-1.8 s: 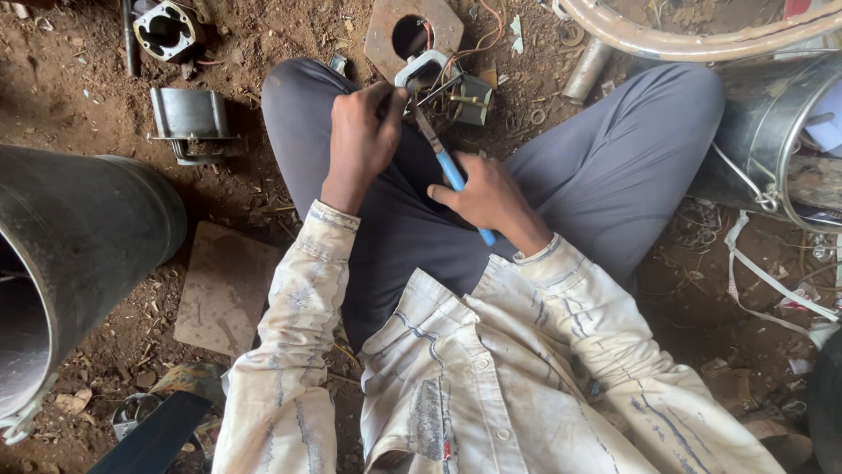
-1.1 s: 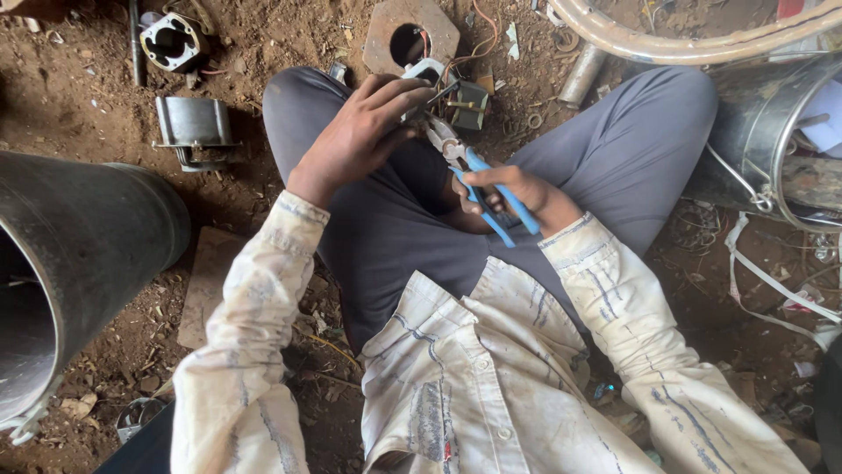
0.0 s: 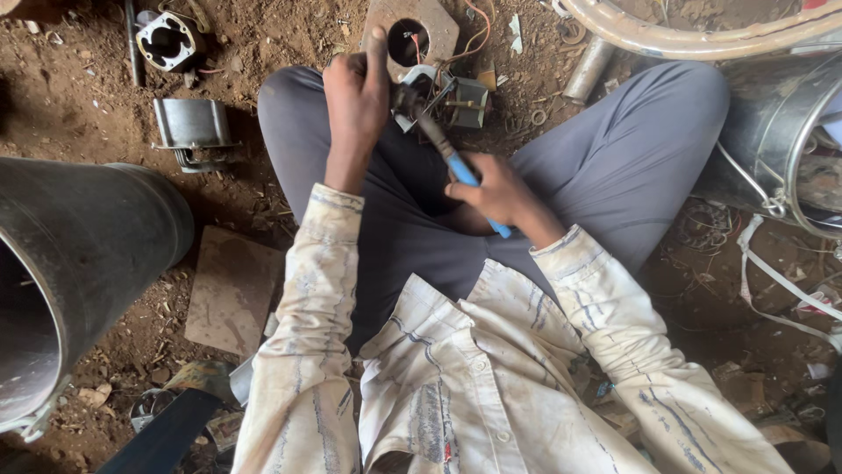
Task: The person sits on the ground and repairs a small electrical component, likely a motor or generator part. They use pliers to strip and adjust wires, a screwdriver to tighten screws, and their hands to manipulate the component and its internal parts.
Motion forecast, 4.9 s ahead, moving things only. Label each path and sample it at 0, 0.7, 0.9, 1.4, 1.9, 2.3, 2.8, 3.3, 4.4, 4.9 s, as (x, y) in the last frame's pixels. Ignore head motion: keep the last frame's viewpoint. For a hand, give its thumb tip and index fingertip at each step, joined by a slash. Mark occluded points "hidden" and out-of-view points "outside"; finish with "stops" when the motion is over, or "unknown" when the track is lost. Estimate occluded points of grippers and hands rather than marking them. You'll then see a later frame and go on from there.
blue-handled pliers: (454, 158) (470, 139) (465, 147) (453, 162) (440, 167) (436, 163) (439, 164) (452, 164) (461, 175) (462, 175)
small black electrical component: (400, 97) (400, 84) (404, 74) (417, 83) (416, 82) (415, 83) (415, 85) (426, 83) hidden hidden
left hand: (384, 36)/(383, 91) (406, 101)/(399, 65) (401, 88)/(396, 45) (416, 100)/(417, 66) (421, 101)/(406, 70) (425, 106)/(402, 76) (423, 101)/(402, 77) (428, 104)/(406, 64) (427, 96)/(425, 98) (434, 68)/(427, 78)
right hand: (447, 190)/(460, 181) (477, 173)/(446, 140) (469, 176)/(438, 155) (469, 192)/(428, 178) (465, 187)/(409, 182) (456, 181)/(395, 169) (452, 178)/(400, 175) (469, 149)/(451, 189) (460, 166)/(460, 210) (473, 159)/(465, 208)

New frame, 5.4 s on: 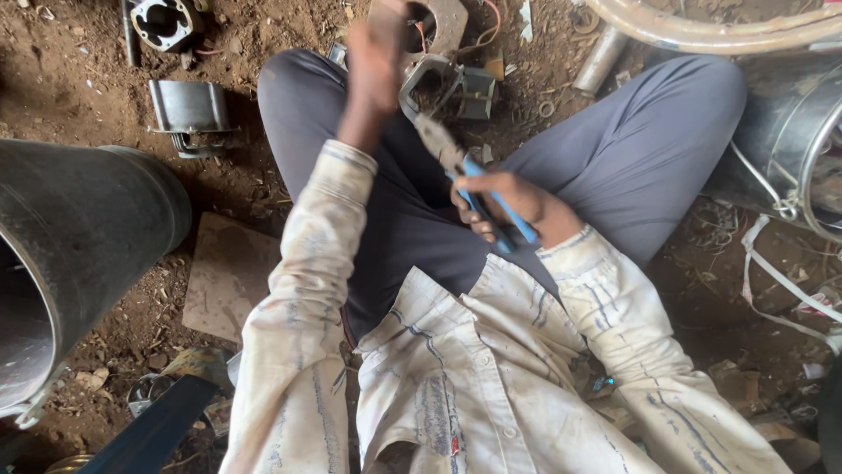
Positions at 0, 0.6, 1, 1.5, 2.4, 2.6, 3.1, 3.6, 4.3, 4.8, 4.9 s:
blue-handled pliers: (467, 174) (474, 155) (493, 164) (534, 21) (522, 15) stops
small black electrical component: hidden (382, 105) (366, 94) (386, 98) (430, 134) (432, 140) (447, 130) (441, 131) (455, 104) (454, 92) (456, 93)
left hand: (387, 4)/(392, 32) (334, 44)/(385, 60) (311, 48)/(360, 39) (313, 50)/(381, 28) (392, 75)/(418, 88) (389, 75)/(412, 90) (434, 82)/(455, 114) (424, 81)/(439, 109) (438, 74)/(465, 95) (426, 66)/(467, 77) (423, 65)/(467, 76)
right hand: (464, 178)/(467, 206) (474, 183)/(432, 174) (486, 173)/(473, 182) (536, 51)/(551, 40) (436, 149)/(448, 152) (434, 155)/(446, 156) (450, 146)/(459, 144) (448, 150)/(456, 151) (472, 150)/(452, 148) (468, 155)/(460, 157) (468, 157)/(468, 162)

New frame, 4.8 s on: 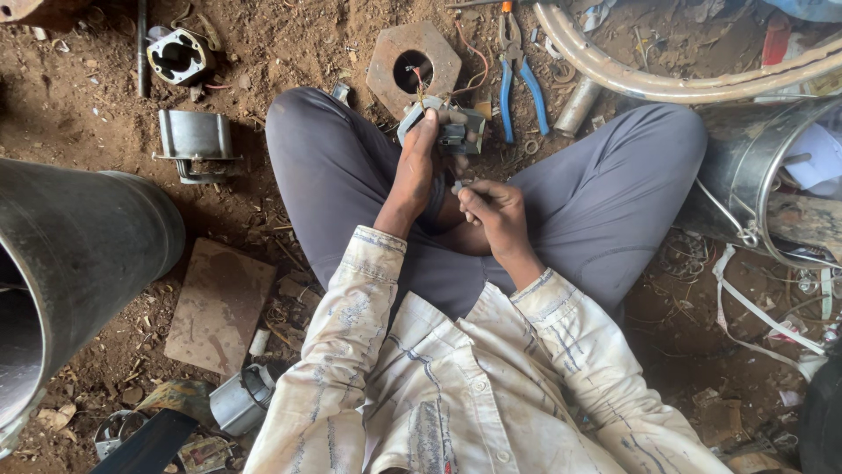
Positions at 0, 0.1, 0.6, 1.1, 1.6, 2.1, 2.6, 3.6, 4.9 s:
small black electrical component: (453, 134) (454, 135) (454, 139) (456, 135) (459, 130) (482, 134) (496, 152) hidden hidden
left hand: (428, 111)/(464, 121) (426, 110)/(464, 121) (428, 117)/(459, 125) (438, 121)/(464, 130) (469, 147)/(461, 116) (480, 138)/(465, 111) (493, 151)/(485, 148) (500, 123)/(507, 121) (503, 129)/(506, 121)
right hand: (464, 191)/(456, 193) (464, 193)/(463, 198) (490, 193)/(502, 209) (594, 219)/(539, 142) (526, 198)/(488, 153) (489, 148)/(489, 156) (499, 136)/(495, 140) (505, 120)/(504, 121) (499, 130)/(501, 124)

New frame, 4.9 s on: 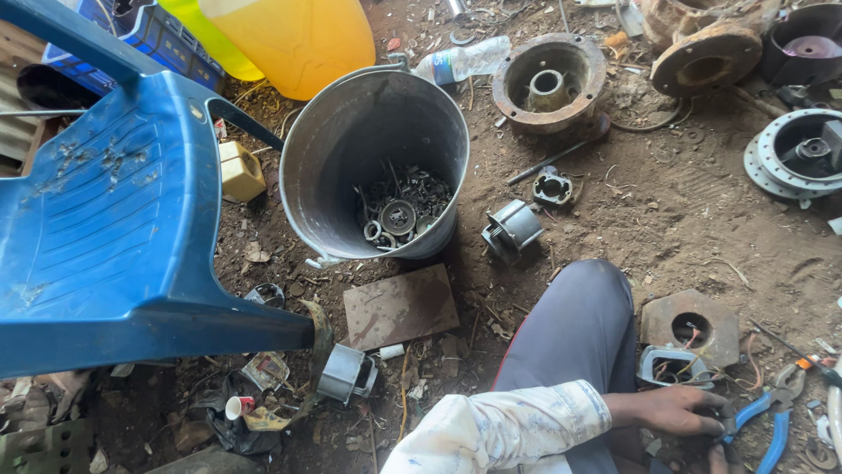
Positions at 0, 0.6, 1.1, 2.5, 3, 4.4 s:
small black electrical component: hidden (724, 451) (725, 434) (722, 459) outside hidden
open metal motor end bracket: (674, 367) (674, 367) (674, 367) (696, 353) (684, 379) (681, 415)
left hand: (717, 431)/(722, 429) (718, 446)/(724, 435) (709, 425)/(725, 408) (708, 378)/(703, 335) (662, 399)/(703, 377) (658, 422)/(695, 398)
right hand: (713, 427)/(716, 426) (716, 466)/(718, 455) (724, 450)/(721, 435) outside/(742, 459) (755, 465)/(733, 473) (723, 459)/(742, 468)

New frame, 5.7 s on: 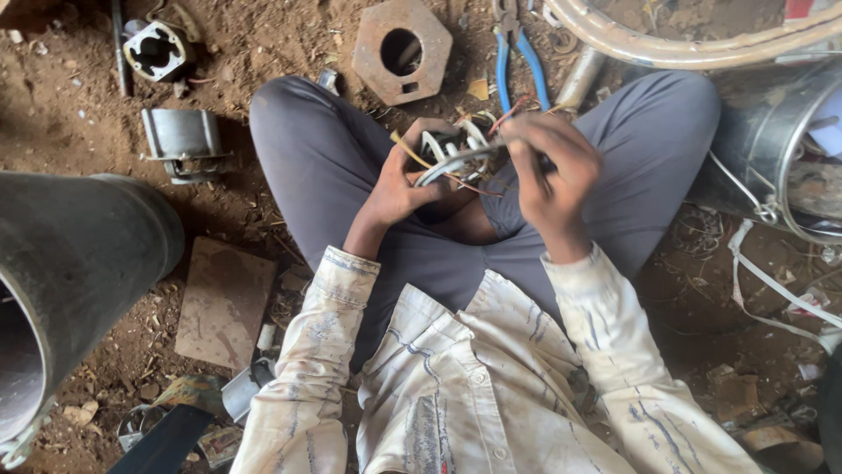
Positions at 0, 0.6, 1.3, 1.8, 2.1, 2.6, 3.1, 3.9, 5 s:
open metal motor end bracket: (457, 155) (455, 154) (453, 161) (432, 176) (435, 190) (438, 196) (463, 158) hidden (415, 123)
left hand: (451, 190)/(453, 137) (473, 198)/(469, 146) (451, 176)/(432, 177) (392, 125)/(377, 163) (398, 133)/(386, 155) (379, 114)/(373, 145) (350, 114)/(363, 137) (307, 146)/(420, 124) (444, 180)/(377, 81)
right hand: (515, 136)/(513, 127) (474, 174)/(480, 158) (465, 190)/(487, 180) (424, 209)/(455, 219) (423, 216)/(460, 236) (461, 237)/(487, 262) (533, 142)/(536, 143) (452, 144)/(441, 123) (466, 141)/(526, 56)

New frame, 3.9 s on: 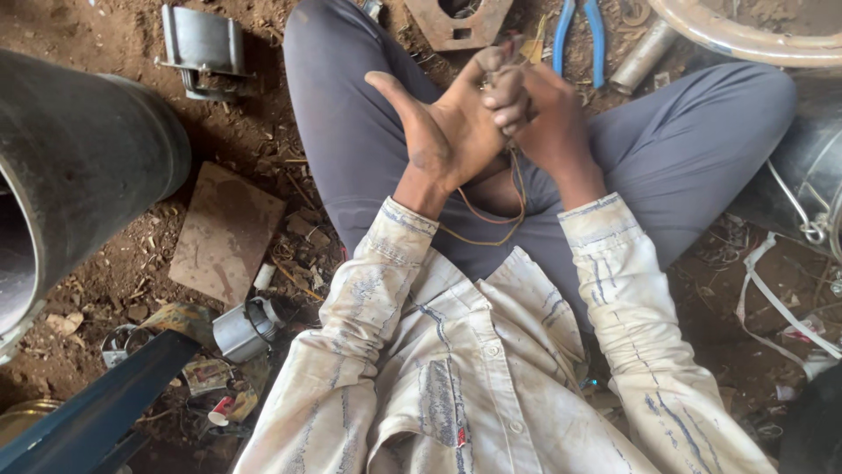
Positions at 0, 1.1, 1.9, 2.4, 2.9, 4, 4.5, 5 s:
open metal motor end bracket: hidden (498, 64) (264, 64) (414, 100) (373, 93) (464, 139) (448, 120) (390, 133)
motor stator with coloured wires: (520, 101) (520, 101) (520, 101) (538, 9) (500, 14) stops
cylindrical metal motor housing: (204, 47) (204, 47) (204, 47) (204, 47) (204, 47) (197, 46) (307, 148) (338, 174)
left hand: (362, 75)/(495, 69) (512, 135)/(468, 6) (192, 132)/(257, 33) (375, 158)/(431, 65) (420, 136)/(321, 72) (239, 56)/(139, 37) (334, 216)/(262, 119) (374, 225)/(326, 121)
right hand: (507, 105)/(502, 79) (532, 100)/(624, 12) (689, 37)/(631, 101) outside/(740, 12) (787, 107)/(790, 112) (468, 130)/(462, 135) (452, 142)/(459, 90) (370, 156)/(399, 98)

